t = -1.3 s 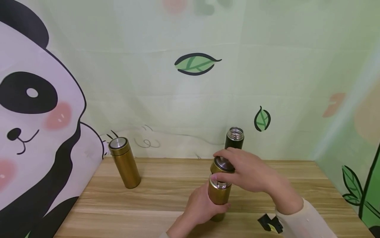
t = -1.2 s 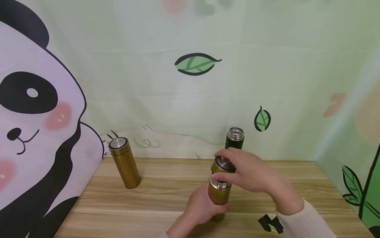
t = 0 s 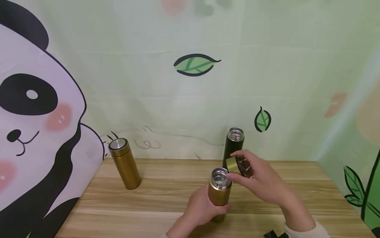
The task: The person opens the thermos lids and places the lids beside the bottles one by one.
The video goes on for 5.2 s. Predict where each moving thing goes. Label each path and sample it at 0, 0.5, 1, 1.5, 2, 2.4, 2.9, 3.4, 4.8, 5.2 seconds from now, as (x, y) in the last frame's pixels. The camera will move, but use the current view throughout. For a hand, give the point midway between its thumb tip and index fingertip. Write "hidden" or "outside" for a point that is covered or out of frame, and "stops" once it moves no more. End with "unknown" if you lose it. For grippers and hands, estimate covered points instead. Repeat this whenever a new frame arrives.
gold thermos bottle: (219, 195) (219, 196) (219, 196) (218, 196) (218, 196) (218, 196) (219, 192) (225, 183) (236, 172) (236, 171)
gold thermos lid: (237, 166) (239, 173) (242, 179) (242, 181) (242, 184) (244, 186) (250, 189) (253, 188) (255, 185) (254, 185)
left hand: (220, 190) (220, 191) (221, 190) (220, 191) (220, 193) (219, 195) (218, 193) (223, 185) (232, 173) (232, 172)
right hand: (224, 162) (228, 168) (231, 172) (229, 174) (230, 177) (233, 180) (238, 182) (242, 180) stops

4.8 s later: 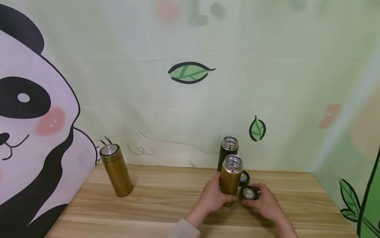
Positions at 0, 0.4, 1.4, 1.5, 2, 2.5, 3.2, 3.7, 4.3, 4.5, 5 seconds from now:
left hand: (226, 182) (226, 181) (227, 179) (227, 179) (219, 179) (206, 184) (188, 191) (169, 193) (141, 190) (131, 186) (114, 179)
right hand: (239, 188) (238, 188) (239, 187) (239, 187) (243, 188) (239, 196) (214, 197) (194, 194) (168, 192) (160, 190) (147, 185)

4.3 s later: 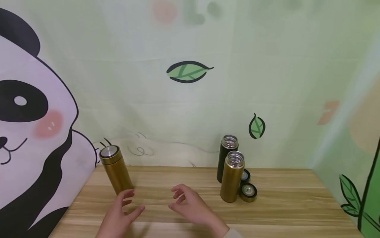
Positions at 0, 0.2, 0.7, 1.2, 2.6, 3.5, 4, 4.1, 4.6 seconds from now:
gold thermos bottle: (119, 176) (119, 176) (119, 176) (119, 176) (118, 178) (124, 182) (129, 183) (130, 183) (140, 185)
gold thermos lid: (110, 154) (110, 154) (110, 154) (110, 154) (111, 156) (117, 159) (123, 159) (125, 160) (135, 162)
left hand: (142, 191) (131, 187) (114, 180) (116, 172) (122, 168) (128, 171) (133, 172) (134, 172) (144, 173)
right hand: (169, 192) (161, 190) (147, 185) (135, 181) (129, 179) (135, 176) (137, 175) (138, 175) (146, 176)

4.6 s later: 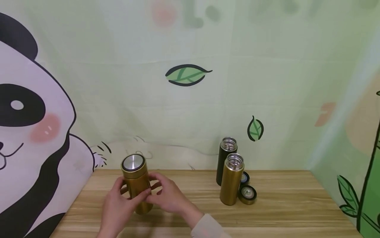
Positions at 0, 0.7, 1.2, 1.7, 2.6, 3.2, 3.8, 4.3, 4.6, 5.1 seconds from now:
gold thermos bottle: (139, 188) (164, 195) (185, 200) (199, 202) (211, 208) stops
gold thermos lid: (134, 165) (162, 172) (185, 177) (199, 179) (213, 187) stops
left hand: (143, 177) (167, 183) (186, 188) (199, 191) (211, 196) stops
right hand: (145, 180) (167, 187) (185, 192) (197, 194) (204, 201) (204, 200) (204, 199) (204, 199) (205, 200) (207, 202)

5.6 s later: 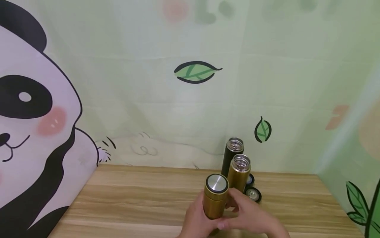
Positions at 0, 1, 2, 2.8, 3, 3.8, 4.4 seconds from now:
right hand: (214, 199) (202, 180) (203, 176) (201, 178) (201, 179) (199, 182) (198, 183)

